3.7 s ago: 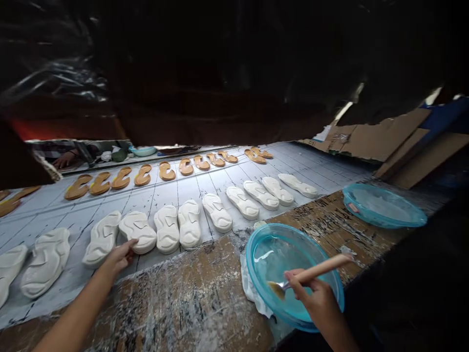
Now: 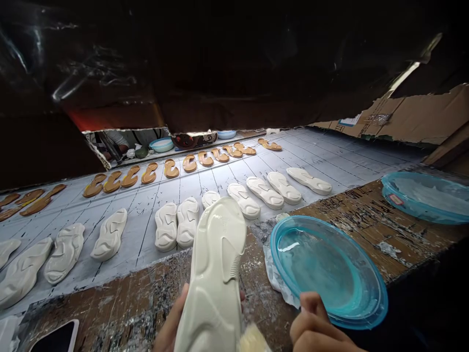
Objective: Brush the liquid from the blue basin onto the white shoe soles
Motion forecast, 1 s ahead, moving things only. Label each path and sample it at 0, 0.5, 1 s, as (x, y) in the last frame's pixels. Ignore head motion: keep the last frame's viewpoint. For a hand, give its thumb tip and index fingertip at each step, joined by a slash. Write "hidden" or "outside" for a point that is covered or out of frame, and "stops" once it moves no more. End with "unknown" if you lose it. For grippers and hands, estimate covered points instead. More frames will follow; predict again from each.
white shoe sole: hidden (216, 269) (203, 261)

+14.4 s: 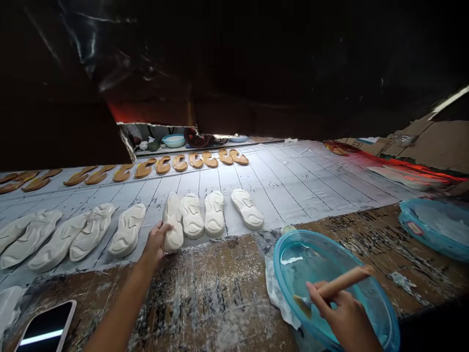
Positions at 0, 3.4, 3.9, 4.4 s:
white shoe sole: (173, 222) (204, 283) (206, 277) hidden
left hand: (171, 221)/(173, 218) (194, 276)/(224, 274) (197, 267)/(221, 262) unknown

